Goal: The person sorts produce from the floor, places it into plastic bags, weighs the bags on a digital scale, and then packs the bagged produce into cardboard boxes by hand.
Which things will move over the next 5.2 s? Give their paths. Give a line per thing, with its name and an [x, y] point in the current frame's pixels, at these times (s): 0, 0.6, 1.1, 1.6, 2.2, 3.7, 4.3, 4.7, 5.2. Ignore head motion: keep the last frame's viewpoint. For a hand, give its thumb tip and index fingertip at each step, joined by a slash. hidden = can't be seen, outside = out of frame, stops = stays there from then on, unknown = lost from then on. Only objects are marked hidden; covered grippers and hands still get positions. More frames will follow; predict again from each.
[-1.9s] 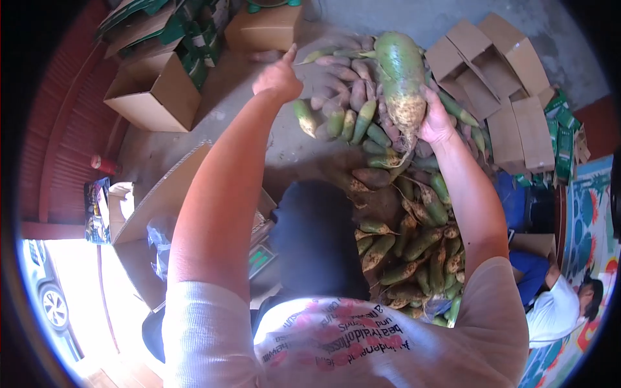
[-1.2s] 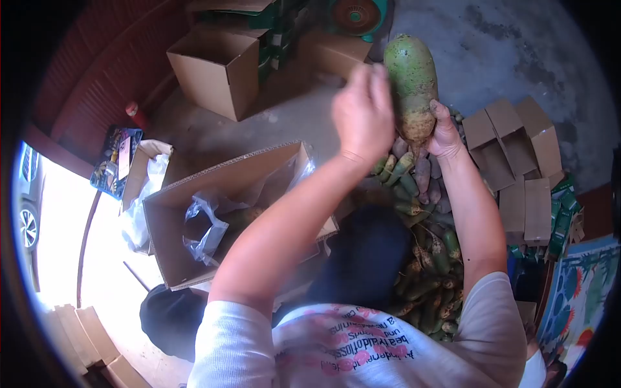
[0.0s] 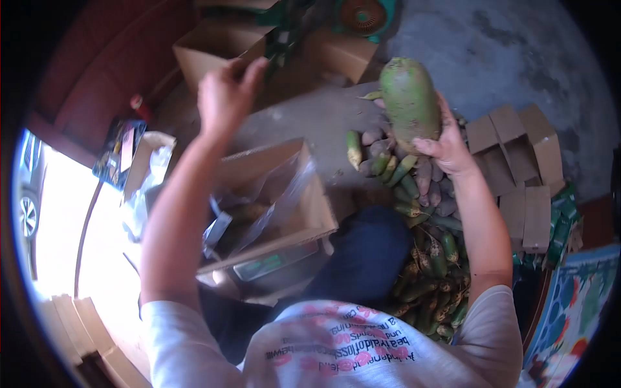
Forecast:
large green radish with a muddy root end: [409, 104] [254, 196] [223, 212] [259, 211] [266, 216] hidden hidden hidden hidden
clear plastic bag: [254, 209] [214, 213] [198, 219] [209, 218] [219, 221] [280, 222] [364, 230] stops
left hand: [262, 67]/[251, 70] [205, 246]/[199, 233] [189, 256]/[191, 259] [189, 257]/[193, 255] [189, 260]/[194, 255] [180, 260]/[182, 248] [190, 235]/[191, 219] [243, 188]/[250, 172] [405, 187]/[413, 177]
right hand: [415, 140]/[417, 88] [278, 206]/[257, 175] [230, 222]/[231, 200] [272, 212]/[254, 201] [266, 206]/[250, 202] [448, 216]/[452, 204] [433, 270]/[448, 264] [433, 262]/[446, 257] [431, 259]/[437, 249]

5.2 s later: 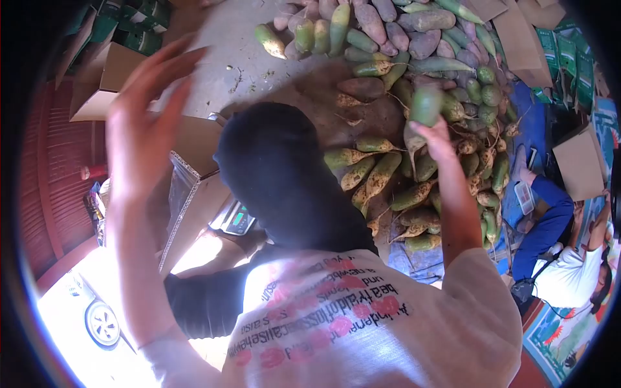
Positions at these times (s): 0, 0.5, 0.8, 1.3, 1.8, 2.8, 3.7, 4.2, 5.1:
green radish with a pale tapered tip: [423, 112] [388, 56] [352, 26] outside hidden [149, 214] [192, 165] [171, 188] hidden
clear plastic bag: [178, 194] [178, 194] [178, 194] [178, 194] [178, 194] [161, 223] [162, 225] [159, 224] [154, 221]
left hand: [185, 84]/[198, 55] [370, 26]/[351, 32] [304, 26]/[298, 28] [185, 19]/[174, 29] [89, 136]/[83, 128] [157, 267]/[159, 262] [155, 263]/[162, 257] unknown
right hand: [415, 125]/[421, 107] [395, 92]/[404, 44] [375, 60]/[383, 15] outside unknown

